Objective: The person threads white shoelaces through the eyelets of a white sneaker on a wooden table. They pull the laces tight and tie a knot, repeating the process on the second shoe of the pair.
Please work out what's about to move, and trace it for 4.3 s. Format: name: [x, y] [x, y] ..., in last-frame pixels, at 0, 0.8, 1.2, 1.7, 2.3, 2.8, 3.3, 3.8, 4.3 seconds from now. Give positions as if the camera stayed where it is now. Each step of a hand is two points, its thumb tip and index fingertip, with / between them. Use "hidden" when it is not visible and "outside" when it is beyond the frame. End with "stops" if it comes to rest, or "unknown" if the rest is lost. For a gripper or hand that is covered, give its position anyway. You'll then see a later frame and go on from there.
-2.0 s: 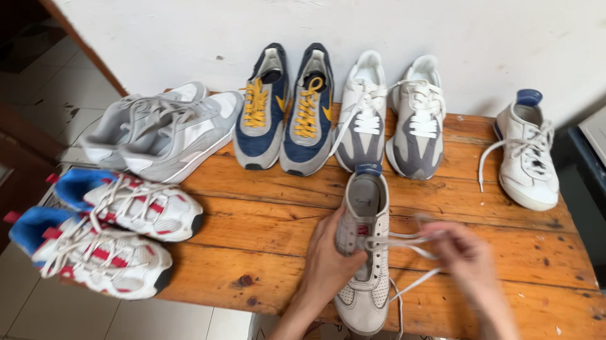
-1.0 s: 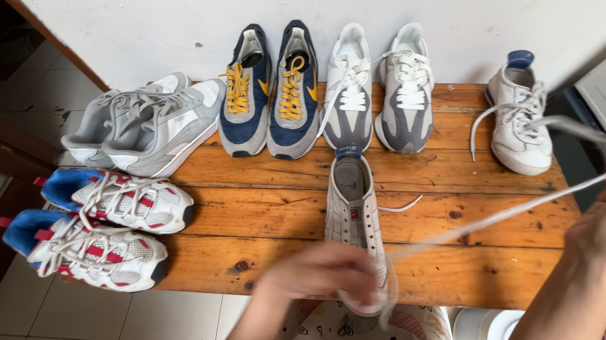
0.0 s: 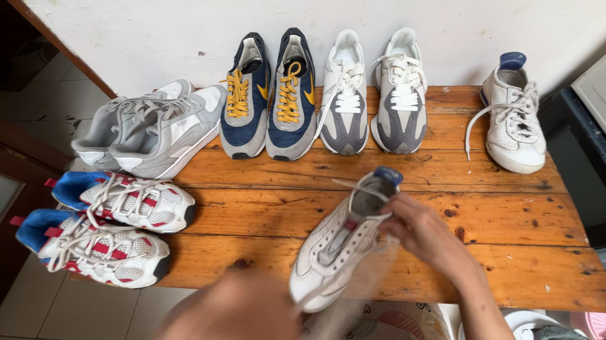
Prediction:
white sneaker with blue heel tab: [341, 241] [370, 202] [373, 196] [392, 219] [391, 212] [391, 211] [390, 211] [391, 210] [384, 209]
white shoelace: [327, 279] [382, 244] [376, 245] [413, 247] [428, 251] [420, 257] [415, 265] [410, 271] [396, 272]
left hand: [253, 327]/[274, 335] [342, 248]/[344, 221] [352, 261]/[351, 225] [398, 254]/[401, 248] [421, 255]/[420, 246] [412, 253]/[407, 242] [405, 244]/[405, 237] [407, 245]/[406, 241] [379, 239]/[392, 231]
right hand: [383, 230]/[379, 217] [443, 237]/[433, 205] [455, 234]/[445, 212] [425, 257]/[418, 236] [464, 256]/[443, 239] [434, 263]/[425, 250] [431, 251]/[434, 244] [418, 250]/[419, 243] [413, 234]/[411, 212]

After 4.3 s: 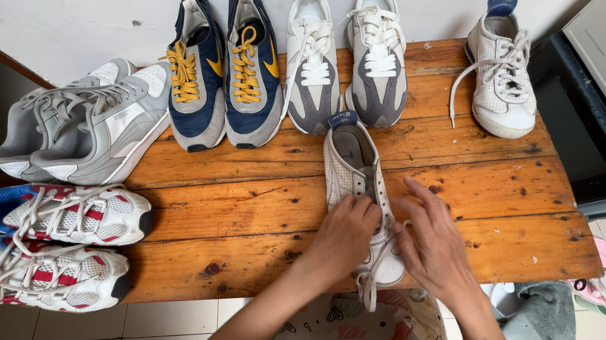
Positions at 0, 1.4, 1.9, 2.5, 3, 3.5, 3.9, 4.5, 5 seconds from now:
white sneaker with blue heel tab: [362, 194] [363, 211] [362, 221] [362, 221] [362, 221] [358, 218] [357, 215] [356, 209] [360, 217]
white shoelace: [377, 263] [387, 289] [407, 244] [379, 175] [329, 167] stops
left hand: [358, 228]/[371, 218] [357, 271]/[357, 263] [367, 317]/[359, 317] [225, 244]/[233, 250] [266, 220]/[259, 199] [349, 262]/[345, 260] [367, 274]/[362, 270] [369, 279]/[369, 264] [372, 262]/[369, 260]
right hand: [394, 224]/[390, 200] [391, 299]/[381, 285] [457, 193]/[460, 192] [514, 139]/[518, 131] [418, 181]/[416, 173] [383, 261]/[376, 244] [379, 267]/[376, 248] [389, 265]/[378, 249] [382, 260]/[370, 245]

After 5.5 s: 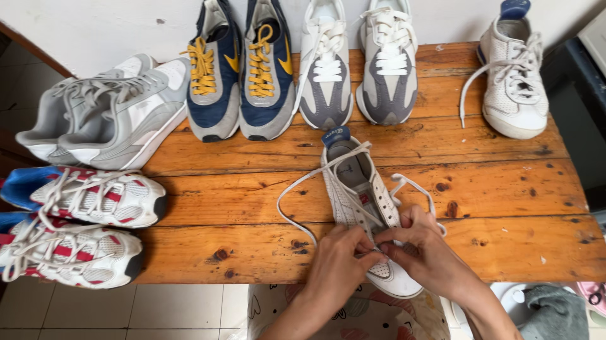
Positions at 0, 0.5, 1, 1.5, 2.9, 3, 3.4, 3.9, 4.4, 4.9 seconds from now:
white sneaker with blue heel tab: [366, 210] [362, 206] [361, 206] [369, 212] [368, 218] [368, 218] [374, 220] [369, 220] [373, 222] [369, 217]
white shoelace: [341, 161] [337, 159] [338, 162] [347, 162] [417, 225] [413, 220] [401, 186] [404, 292] [396, 234] [356, 197]
left hand: [382, 258]/[367, 248] [378, 256]/[366, 238] [374, 263]/[360, 250] [369, 267]/[359, 247] [357, 330]/[373, 328] [337, 330]/[358, 329] [391, 191]/[373, 146] [388, 164]/[371, 169] [403, 161]/[403, 157] [370, 175]/[370, 184]
right hand: [383, 254]/[376, 241] [393, 253]/[372, 242] [379, 251]/[364, 243] [386, 231]/[371, 223] [416, 186]/[422, 161] [433, 186]/[448, 155] [423, 145]/[439, 114] [449, 314]/[419, 277] [384, 197]/[388, 189] [350, 142]/[355, 171]

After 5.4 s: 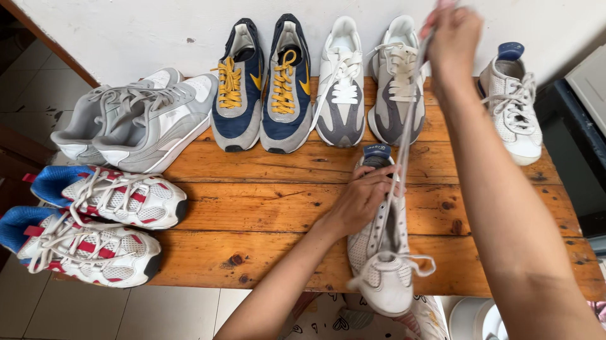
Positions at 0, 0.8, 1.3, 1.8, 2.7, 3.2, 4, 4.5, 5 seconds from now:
white sneaker with blue heel tab: [381, 231] [356, 215] [345, 212] [377, 210] [383, 203] [386, 212] [383, 208] stops
white shoelace: [400, 175] [366, 200] [351, 216] [384, 208] [372, 172] [378, 165] [431, 228] [353, 208] [415, 267]
left hand: [383, 184]/[400, 194] [385, 140]/[379, 164] [445, 153]/[449, 153] [386, 274]/[338, 202] [393, 274]/[349, 210] [390, 196]/[348, 167] [403, 251]/[406, 255] [377, 107]/[396, 105] [365, 86]/[388, 89]
right hand: outside/[427, 24] [372, 200]/[381, 167] [379, 203]/[386, 182] [399, 161]/[391, 187] [403, 116]/[416, 124] [409, 182]/[409, 180] [448, 113]/[440, 129] [343, 263]/[343, 283] [435, 197]/[427, 201]

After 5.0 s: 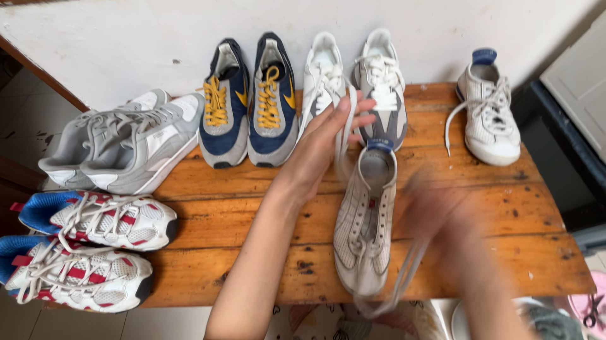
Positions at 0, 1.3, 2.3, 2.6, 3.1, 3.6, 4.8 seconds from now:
white sneaker with blue heel tab: [367, 219] [366, 214] [361, 221] [361, 221] [361, 221] [361, 221] [367, 197]
white shoelace: [402, 279] [396, 220] [322, 228] [296, 231] [323, 235] [319, 239] [319, 239]
left hand: [342, 105]/[366, 105] [374, 241]/[368, 235] [81, 69]/[94, 60] [256, 143]/[278, 149] [322, 252]/[341, 265] [348, 260]/[357, 255] [373, 236]/[372, 237]
right hand: [418, 208]/[411, 212] [432, 198]/[441, 186] [419, 149]/[422, 134] [320, 165]/[298, 148] [348, 274]/[338, 265] [364, 261]/[360, 251] [384, 239]/[389, 215]

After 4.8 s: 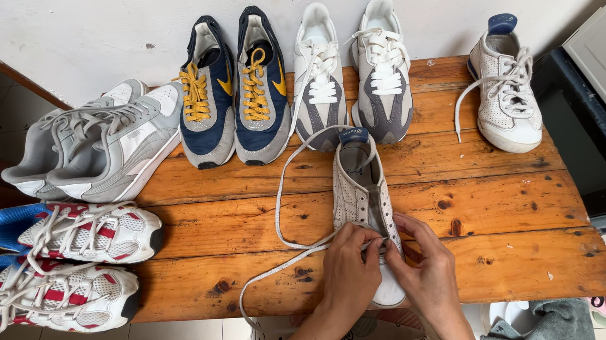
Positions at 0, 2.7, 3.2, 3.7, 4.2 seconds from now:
white shoelace: [317, 246] hidden [387, 240] [380, 242] [374, 244]
left hand: [376, 242]/[375, 242] [371, 252]/[369, 238] [377, 248]/[373, 247] [357, 237]/[354, 224] [291, 178]/[282, 176]

